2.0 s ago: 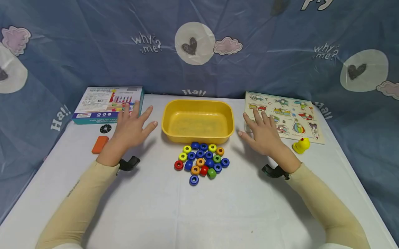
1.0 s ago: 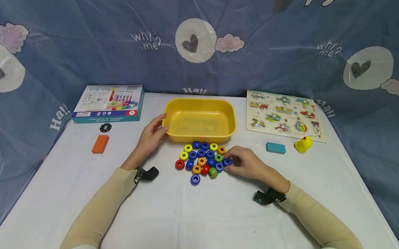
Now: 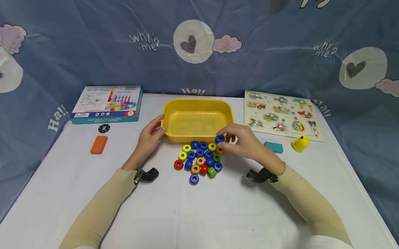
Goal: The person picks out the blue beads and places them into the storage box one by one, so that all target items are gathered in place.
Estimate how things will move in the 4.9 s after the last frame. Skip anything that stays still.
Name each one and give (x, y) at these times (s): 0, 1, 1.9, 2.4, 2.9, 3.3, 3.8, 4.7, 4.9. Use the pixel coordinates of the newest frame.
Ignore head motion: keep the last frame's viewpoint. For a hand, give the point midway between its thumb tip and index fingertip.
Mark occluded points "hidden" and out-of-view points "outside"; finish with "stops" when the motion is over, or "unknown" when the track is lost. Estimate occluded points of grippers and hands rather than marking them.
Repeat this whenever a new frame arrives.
blue bead: (219, 140) (172, 128) stops
blue bead: (218, 167) (218, 167) (218, 167) (218, 167) (217, 166) (218, 166) (219, 159) (182, 120) (181, 122)
right hand: (213, 141) (168, 127) (196, 140) (213, 167) (214, 171) (215, 171) (214, 161) (177, 122) (177, 124)

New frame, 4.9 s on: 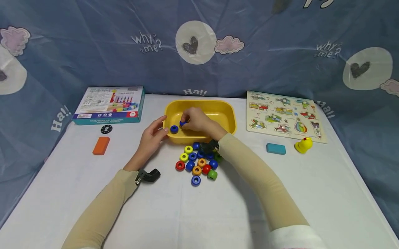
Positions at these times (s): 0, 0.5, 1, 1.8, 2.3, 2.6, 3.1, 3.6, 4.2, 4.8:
blue bead: (190, 166) (190, 166) (190, 166) (190, 166) (190, 164) (190, 166) (190, 168) (190, 126) (186, 130) (186, 130)
right hand: (178, 125) (177, 125) (179, 125) (202, 140) (181, 166) (181, 170) (182, 171) (185, 129) (183, 132) (187, 127)

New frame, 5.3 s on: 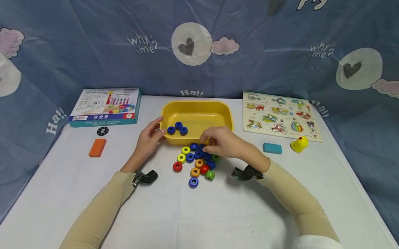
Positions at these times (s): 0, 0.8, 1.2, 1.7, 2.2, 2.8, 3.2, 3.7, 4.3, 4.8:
blue bead: (211, 165) (213, 166) (212, 165) (211, 160) (194, 126) (188, 127) stops
blue bead: (193, 183) (193, 183) (193, 183) (193, 183) (193, 183) (193, 183) (193, 183) (193, 183) (193, 183) (191, 166)
right hand: (198, 147) (206, 170) (206, 169) (205, 163) (189, 128) (185, 128) (189, 124) (187, 176) (188, 186) (186, 169)

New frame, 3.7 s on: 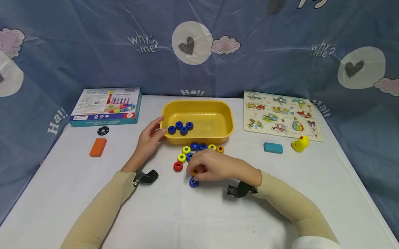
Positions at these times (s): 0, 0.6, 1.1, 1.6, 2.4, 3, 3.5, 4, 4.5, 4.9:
blue bead: (194, 183) (194, 183) (192, 166) (197, 119) (192, 129) stops
right hand: (187, 175) (188, 185) (186, 169) (192, 121) (188, 131) (190, 127) (205, 144) (203, 158) stops

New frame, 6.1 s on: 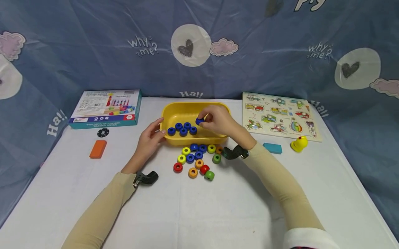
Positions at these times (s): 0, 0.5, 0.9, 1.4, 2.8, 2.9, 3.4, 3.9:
blue bead: (190, 158) (190, 158) (190, 158) (190, 159) (193, 133) (194, 128) (202, 125) (201, 130)
right hand: (195, 123) (193, 127) (193, 125) (185, 159) (188, 136) (188, 130) (197, 126) (197, 131)

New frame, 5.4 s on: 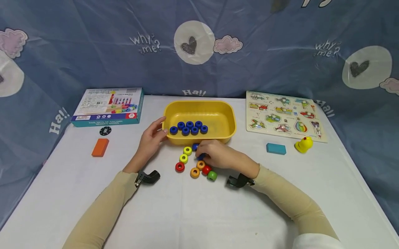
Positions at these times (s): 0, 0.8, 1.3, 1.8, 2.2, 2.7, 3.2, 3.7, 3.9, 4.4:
blue bead: (201, 156) (202, 157) (201, 150) (204, 116) (208, 121) stops
right hand: (195, 158) (196, 159) (196, 153) (199, 118) (204, 121) (203, 124) (195, 134) (203, 154) (201, 155) (199, 157)

